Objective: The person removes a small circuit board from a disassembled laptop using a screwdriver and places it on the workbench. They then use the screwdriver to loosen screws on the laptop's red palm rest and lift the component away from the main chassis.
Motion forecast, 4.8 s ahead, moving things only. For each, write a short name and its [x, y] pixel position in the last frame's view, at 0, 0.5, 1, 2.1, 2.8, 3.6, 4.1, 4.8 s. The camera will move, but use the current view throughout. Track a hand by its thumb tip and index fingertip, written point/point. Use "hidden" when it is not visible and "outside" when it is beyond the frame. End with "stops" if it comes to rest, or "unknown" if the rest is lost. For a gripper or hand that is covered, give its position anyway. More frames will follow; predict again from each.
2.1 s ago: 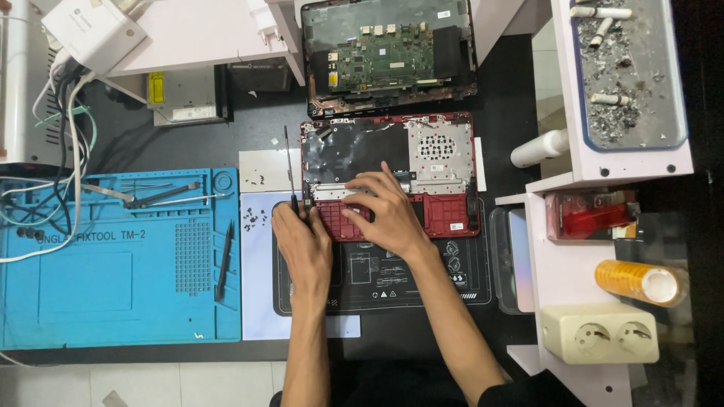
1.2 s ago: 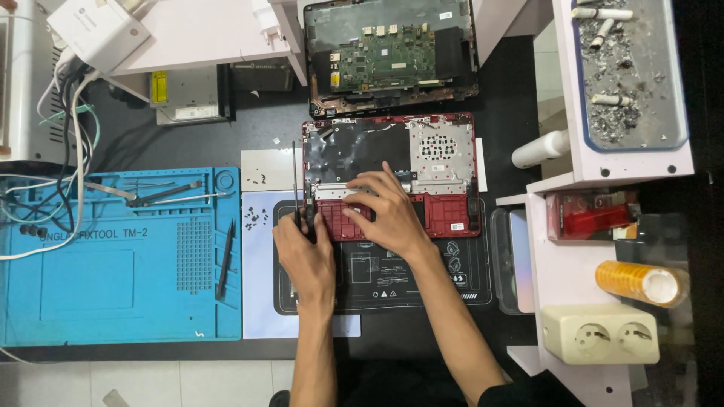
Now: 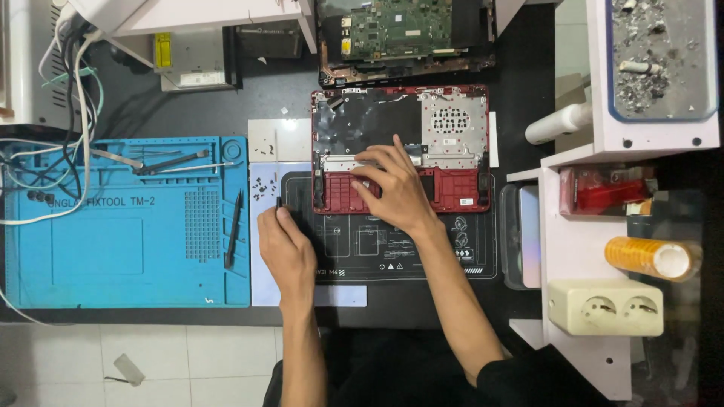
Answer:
black-handled screwdriver: [278, 189] [282, 187] [290, 185] [280, 193] [288, 172] [287, 165] [290, 161] [297, 173]
left hand: [280, 209]/[287, 212] [292, 208]/[301, 198] [298, 203]/[307, 194] [290, 202]/[303, 202] [326, 185]/[308, 190] [322, 184]/[306, 189] [325, 183]/[305, 188] [330, 186]/[316, 186]
right hand: [356, 184]/[354, 176] [329, 216]/[325, 197] [330, 214]/[328, 195] [329, 213]/[327, 195] [337, 214]/[330, 205] [332, 213]/[333, 200] [335, 215]/[336, 199] [457, 198]/[494, 169]

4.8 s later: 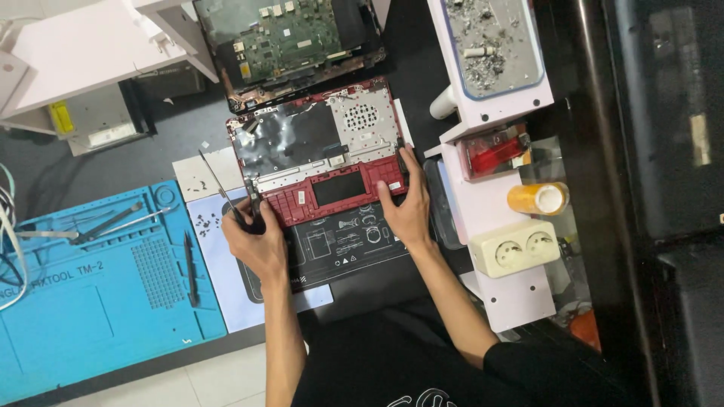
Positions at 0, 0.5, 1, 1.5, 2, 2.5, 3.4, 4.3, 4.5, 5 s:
left hand: [264, 203]/[250, 206] [261, 205]/[249, 209] [260, 206]/[246, 209] [256, 205]/[244, 211] [257, 206]/[242, 211] [256, 206]/[240, 217] [256, 207]/[245, 211] stops
right hand: [383, 182]/[405, 150] [393, 179]/[403, 154] [389, 181]/[396, 154] [348, 211]/[380, 159] [347, 219]/[369, 165] stops

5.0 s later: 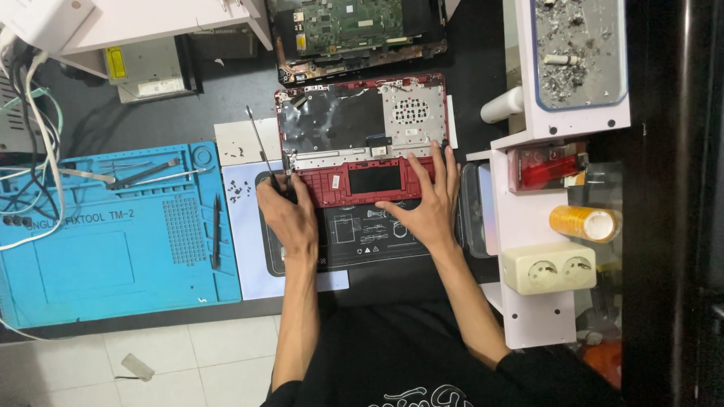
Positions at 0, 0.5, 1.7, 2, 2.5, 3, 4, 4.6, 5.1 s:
black-handled screwdriver: [268, 165] [264, 174] [262, 145] [254, 157] [252, 155] [266, 160] [269, 177] stops
small black speaker module: [288, 181] [288, 183] [291, 173] [290, 174] [290, 171] [290, 182] [291, 188] [303, 183] [305, 161]
left hand: [295, 177]/[285, 183] [295, 179]/[280, 179] [299, 170]/[279, 170] [295, 176]/[275, 180] [293, 173]/[272, 184] [295, 179]/[281, 190] [300, 183]/[281, 180] [309, 188]/[301, 172] [310, 163]/[302, 153]

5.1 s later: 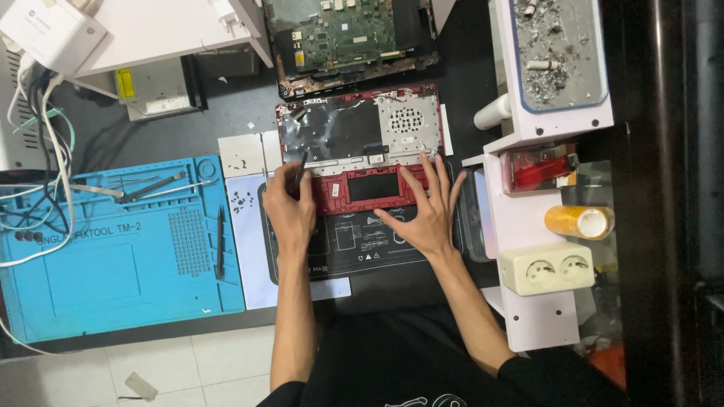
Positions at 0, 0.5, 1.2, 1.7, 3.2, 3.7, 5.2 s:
small black speaker module: [300, 172] [322, 179] [332, 169] [329, 163] [373, 174] [376, 175] [350, 94]
small black speaker module: [441, 165] [441, 165] [441, 165] [441, 165] [441, 165] [444, 173] [356, 90]
left hand: [305, 174]/[297, 164] [328, 182]/[325, 173] [333, 176]/[326, 168] [334, 166]/[330, 154] [393, 177]/[390, 178] [394, 175]/[391, 175] [358, 107]/[355, 106]
right hand: [376, 213]/[402, 168] [349, 212]/[353, 172] [349, 215]/[355, 177] [351, 215]/[358, 189] [409, 201]/[410, 193] [434, 187]/[456, 163] [395, 177]/[396, 159]

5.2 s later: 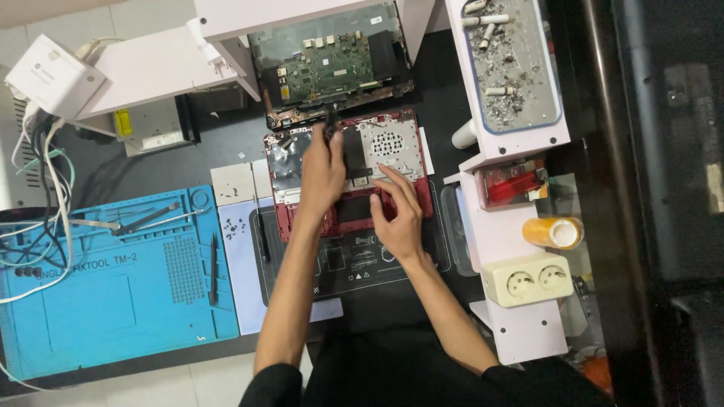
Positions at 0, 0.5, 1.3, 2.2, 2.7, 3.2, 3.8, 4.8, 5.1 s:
small black speaker module: [329, 122] [321, 99] [306, 61] stops
small black speaker module: [335, 118] [329, 99] [317, 62] stops
left hand: [337, 133]/[336, 132] [338, 78]/[322, 58] [340, 202]/[356, 180] [306, 185]/[295, 169] [285, 143]/[279, 138] [268, 132]/[267, 130] [264, 141]/[258, 130] [348, 231]/[340, 217] [346, 222]/[335, 206]
right hand: [375, 197]/[374, 180] [383, 202]/[383, 189] [375, 202]/[371, 187] [371, 204]/[372, 178] [372, 204]/[372, 180] [371, 205]/[371, 181] [368, 207]/[369, 186] [356, 234]/[355, 220] [354, 234]/[354, 216]

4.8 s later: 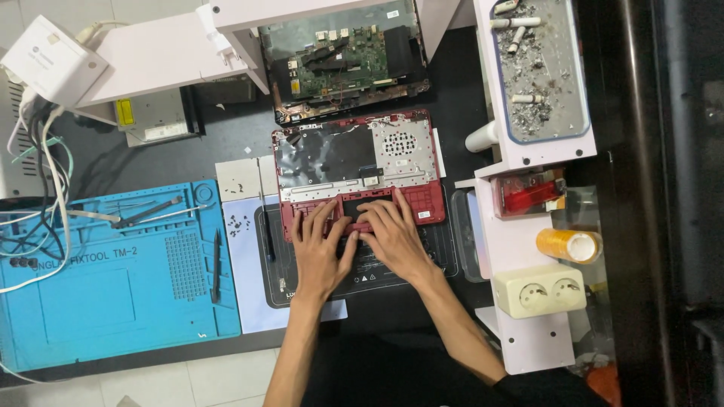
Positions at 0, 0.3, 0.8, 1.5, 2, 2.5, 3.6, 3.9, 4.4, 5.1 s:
black-handled screwdriver: [265, 209] [265, 209] [265, 209] [265, 209] [265, 209] [264, 210] [395, 88] [401, 87] [407, 83] [421, 86]
left hand: [355, 233]/[347, 218] [354, 223]/[343, 207] [349, 227]/[341, 201] [350, 237]/[345, 212] [341, 237]/[338, 220] [270, 230]/[261, 226] [378, 97]/[390, 88] [389, 94]/[396, 87] [396, 92]/[398, 89] [410, 93]/[413, 87]
right hand: [362, 236]/[362, 221] [361, 235]/[361, 218] [358, 234]/[361, 222] [359, 233]/[362, 217] [359, 234]/[359, 221] [367, 229]/[367, 221] [407, 158]/[418, 123] stops

